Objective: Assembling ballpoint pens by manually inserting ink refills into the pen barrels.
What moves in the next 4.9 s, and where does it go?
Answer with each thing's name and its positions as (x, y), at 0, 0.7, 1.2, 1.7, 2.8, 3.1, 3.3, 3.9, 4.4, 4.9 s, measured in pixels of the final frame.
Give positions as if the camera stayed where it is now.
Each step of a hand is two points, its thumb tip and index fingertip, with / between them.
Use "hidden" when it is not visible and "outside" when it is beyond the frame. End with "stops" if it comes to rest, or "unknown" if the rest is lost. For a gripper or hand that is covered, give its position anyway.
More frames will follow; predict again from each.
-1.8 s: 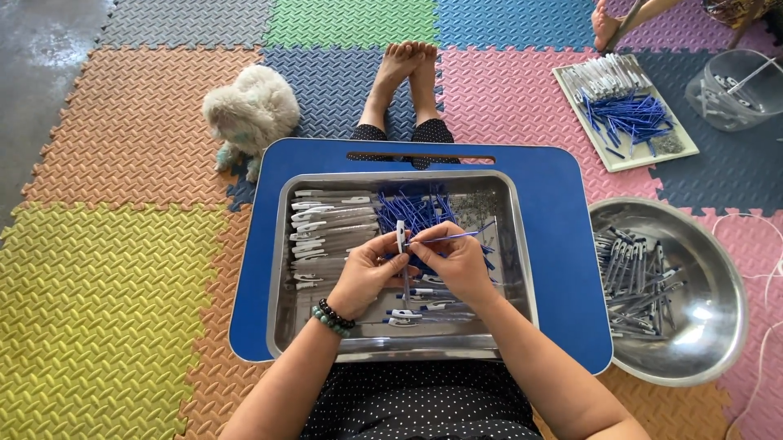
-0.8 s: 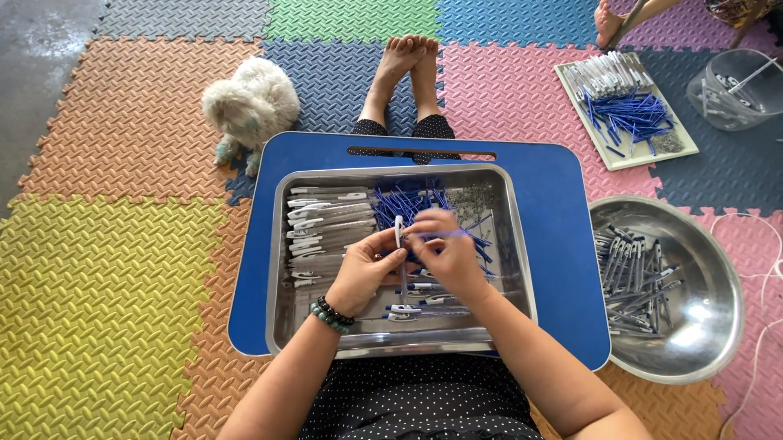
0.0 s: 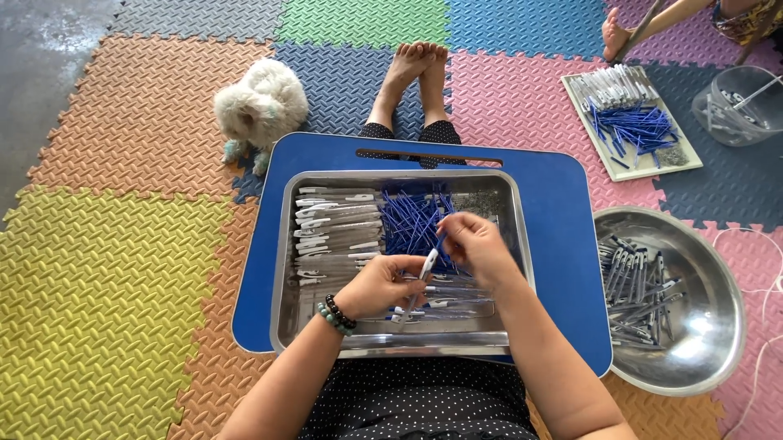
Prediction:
clear pen barrel with white clip: (417, 286) (412, 294) (410, 286) (396, 269) (349, 234) (341, 243) (341, 240) hidden hidden hidden
blue ink refill: (440, 240) (458, 226) (437, 217) (428, 240) (392, 258) (382, 268) (386, 261) (395, 253) (382, 266) (481, 195)
left hand: (422, 284)/(430, 261) (418, 291)/(430, 248) (416, 279)/(421, 236) (401, 248)/(411, 250) (330, 226)/(330, 223) (324, 242)/(313, 243) (322, 247)/(311, 237) (339, 253)/(336, 242) (339, 251)/(339, 243) (380, 271)/(380, 267)
right hand: (447, 215)/(442, 228) (526, 191)/(508, 188) (430, 224)/(426, 225) (427, 234)/(424, 241) (401, 268)/(405, 263) (398, 265)/(396, 264) (394, 267)/(399, 265) (402, 259)/(411, 256) (398, 260)/(396, 265) (482, 213)/(486, 207)

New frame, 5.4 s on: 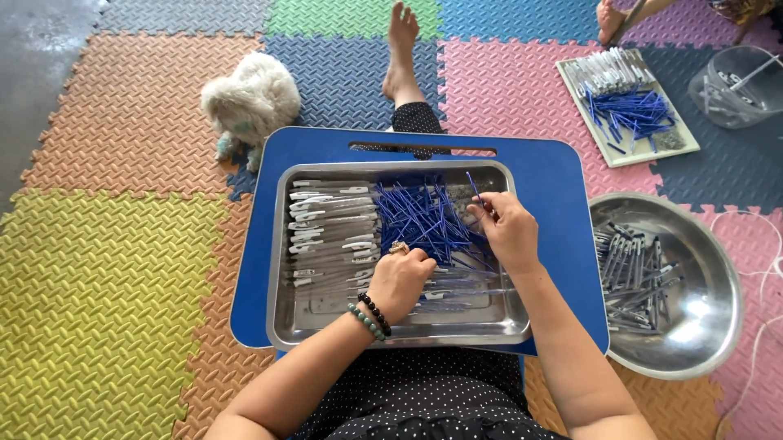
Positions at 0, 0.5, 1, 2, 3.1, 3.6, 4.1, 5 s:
blue ink refill: (477, 194) (483, 200) (457, 207) (440, 244) (430, 242) (428, 231) (441, 236) (435, 236)
clear pen barrel with white clip: hidden hidden (418, 251) (413, 274) (406, 294) (403, 287) (397, 300) (385, 264)
left hand: (429, 267)/(427, 270) (421, 260)/(417, 265) (395, 225)/(401, 218) (404, 233)/(401, 233) (421, 254)/(423, 257) (410, 245)/(414, 235) (414, 254)/(420, 255) (404, 247)/(406, 249)
right hand: (468, 207)/(475, 201) (479, 210)/(479, 208) (431, 224)/(432, 221) (414, 257)/(421, 251) (439, 225)/(433, 233) (441, 220)/(436, 228) (461, 214)/(449, 221) (428, 246)/(424, 244)

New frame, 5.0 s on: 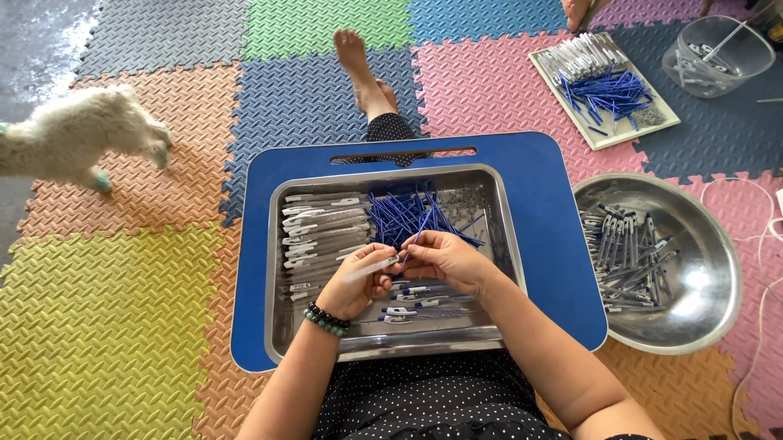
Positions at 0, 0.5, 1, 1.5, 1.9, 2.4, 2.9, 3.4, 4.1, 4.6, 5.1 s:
blue ink refill: (417, 236) (507, 175) (468, 201) (431, 226) (457, 210) (437, 233) (436, 235) (434, 243) (435, 242) (429, 258) (412, 236)
clear pen barrel with white clip: (372, 269) (332, 236) hidden hidden hidden hidden hidden hidden hidden hidden hidden
clear pen barrel with white clip: hidden hidden hidden hidden (422, 265) (396, 258) (403, 265) (405, 269) (405, 270) (402, 268) (399, 272)
left hand: (389, 249)/(392, 252) (297, 230)/(298, 226) (369, 272)/(376, 268) (393, 281)/(394, 282) (413, 264)/(410, 249) (385, 235)/(390, 221) (392, 240)/(400, 225) (395, 243)/(398, 229) (397, 242)/(404, 228) stops
right hand: (412, 246)/(408, 244) (488, 185)/(489, 181) (479, 224)/(485, 223) (425, 238)/(428, 237) (438, 219)/(441, 222) (410, 248)/(412, 240) (406, 253)/(410, 245) (409, 258)/(414, 251) (407, 258)/(414, 251) (402, 257)/(405, 253) (420, 228)/(408, 225)

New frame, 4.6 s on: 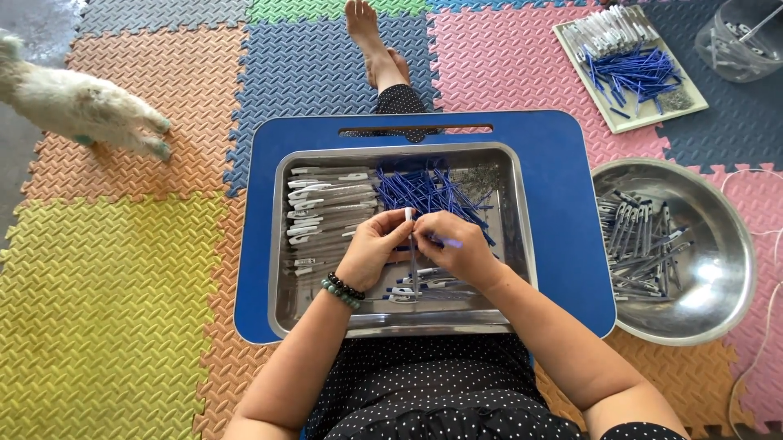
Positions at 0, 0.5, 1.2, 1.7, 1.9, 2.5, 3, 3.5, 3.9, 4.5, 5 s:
blue ink refill: (442, 240) (424, 216) (459, 202) (420, 225) (427, 221) (442, 208) (497, 172) (498, 175) (495, 176) (484, 172) (432, 201)
clear pen barrel with white clip: (412, 249) (409, 253) (413, 271) (393, 247) (383, 254) (390, 260) (330, 169) stops
left hand: (409, 222)/(411, 210) (409, 226)/(414, 214) (419, 242)/(426, 216) (399, 221)/(413, 218) (398, 224)/(410, 220) (399, 226)/(410, 221) (337, 170)/(342, 161) (376, 207)/(378, 209) (416, 280)/(412, 271) (387, 206)/(394, 200) (387, 215)/(391, 195)
right hand: (414, 238)/(418, 234) (433, 208)/(421, 205) (481, 178)/(468, 179) (427, 219)/(413, 215) (435, 216)/(427, 205) (443, 209)/(436, 205) (491, 172)/(489, 171) (491, 173)/(489, 171) (489, 175)/(486, 171) (466, 178)/(464, 179) (413, 211)/(415, 206)

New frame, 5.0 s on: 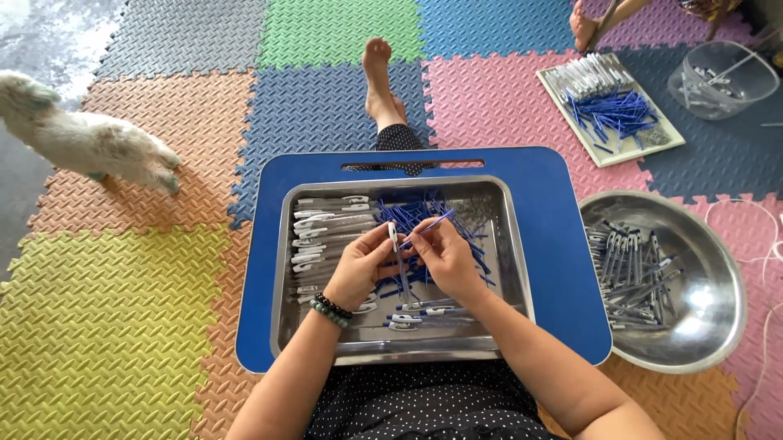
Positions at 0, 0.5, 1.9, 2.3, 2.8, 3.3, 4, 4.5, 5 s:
blue ink refill: (429, 227) (430, 231) (421, 240) (414, 247) (408, 233) (422, 241) (417, 241) (425, 235) (423, 236)
clear pen barrel with white clip: (399, 260) (401, 263) (397, 269) (396, 269) (399, 280) (405, 292) (401, 292) (391, 298) (384, 291)
left hand: (387, 241)/(391, 222) (388, 246)/(393, 227) (389, 247)/(391, 231) (389, 248)/(391, 233) (399, 257)/(400, 242) (410, 273)/(414, 258) (401, 265)/(408, 244) (395, 263)/(407, 257) (390, 260)/(399, 261)
right hand: (411, 237)/(413, 232) (406, 247)/(413, 240) (399, 255)/(402, 243) (402, 254)/(399, 243) (412, 235)/(409, 234) (425, 227)/(420, 237) (416, 232)/(412, 255) (435, 218)/(423, 227) (422, 233)/(420, 238)

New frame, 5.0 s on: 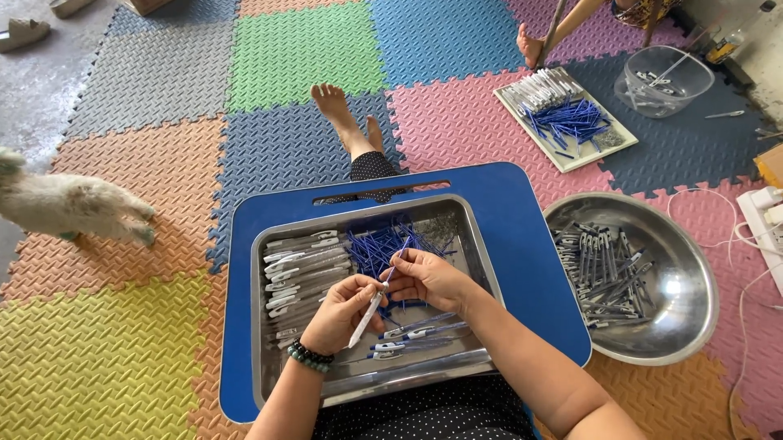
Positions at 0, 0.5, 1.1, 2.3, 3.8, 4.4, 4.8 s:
blue ink refill: (398, 259) (430, 228) (462, 219) (452, 220) (409, 242) stops
clear pen barrel with white clip: (366, 318) (372, 310) (298, 254) hidden hidden hidden hidden
left hand: (369, 286)/(378, 286) (359, 272)/(364, 266) (278, 253)/(239, 238) (399, 333)/(395, 323) (383, 286)/(376, 256) (381, 286)/(374, 256) (376, 281)/(372, 254)
right hand: (397, 257)/(395, 262) (425, 226)/(426, 225) (455, 221)/(454, 220) (452, 228)/(451, 220) (388, 259)/(390, 255) (384, 266)/(387, 262) (384, 265)/(389, 260)

